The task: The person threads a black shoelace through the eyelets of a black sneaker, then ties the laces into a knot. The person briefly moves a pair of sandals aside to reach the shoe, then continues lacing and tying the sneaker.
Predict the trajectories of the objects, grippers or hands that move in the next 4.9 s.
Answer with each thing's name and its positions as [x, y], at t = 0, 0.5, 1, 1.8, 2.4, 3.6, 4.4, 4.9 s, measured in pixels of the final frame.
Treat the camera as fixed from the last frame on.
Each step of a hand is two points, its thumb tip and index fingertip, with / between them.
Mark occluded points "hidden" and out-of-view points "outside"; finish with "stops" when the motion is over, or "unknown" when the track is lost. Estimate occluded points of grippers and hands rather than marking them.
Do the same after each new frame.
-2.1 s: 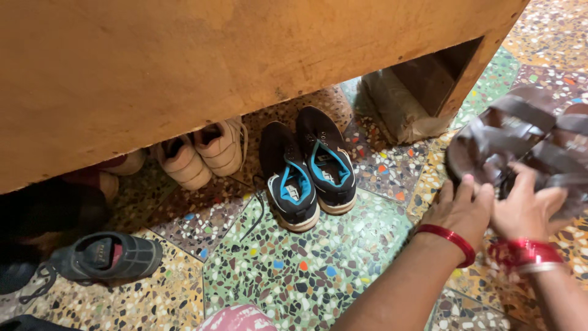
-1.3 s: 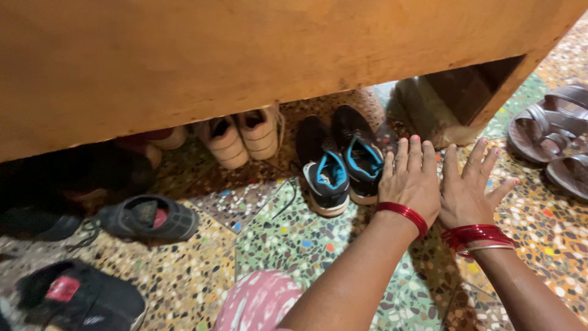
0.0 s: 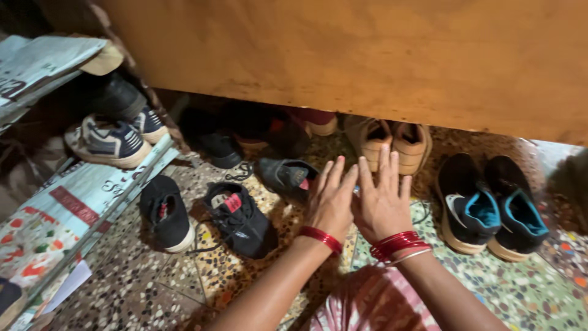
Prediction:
black shoelace: [223, 230] [236, 221] [247, 212] [233, 209] [241, 200] [241, 216] [236, 219] [238, 211]
left hand: [344, 197]/[355, 163] [231, 225]/[240, 196] [246, 218]/[238, 208] [201, 210]/[202, 204] [206, 204]/[212, 205] [237, 221]/[235, 217] [231, 219]/[230, 208] [233, 216]/[231, 208]
right hand: [354, 196]/[364, 157] [260, 221]/[258, 189] [256, 233]/[250, 210] [270, 201]/[270, 199] [279, 194]/[282, 192] [247, 218]/[246, 218] [244, 225]/[243, 219] [248, 213]/[250, 209]

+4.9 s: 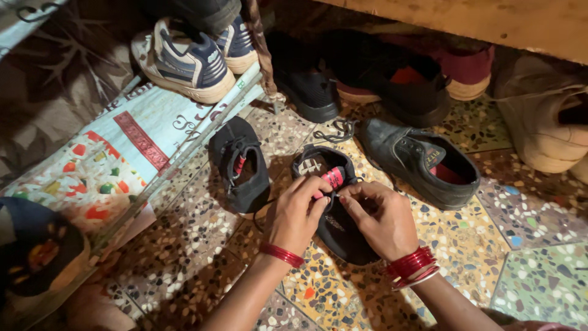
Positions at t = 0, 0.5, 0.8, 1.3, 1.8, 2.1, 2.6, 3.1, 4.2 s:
left hand: [325, 200]/[325, 190] [327, 192]/[325, 187] [335, 207]/[332, 200] [328, 199]/[323, 188] [325, 196]/[321, 192] [321, 196]/[319, 192] [325, 195]/[324, 195] [331, 195]/[332, 196] [332, 203]/[336, 193]

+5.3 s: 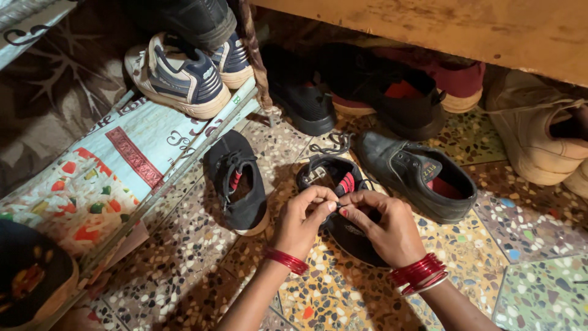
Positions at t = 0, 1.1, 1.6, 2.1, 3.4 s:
left hand: [332, 206]/[334, 203] [334, 203]/[333, 200] [335, 203]/[333, 201] [335, 208]/[333, 202] [342, 213]/[337, 209]

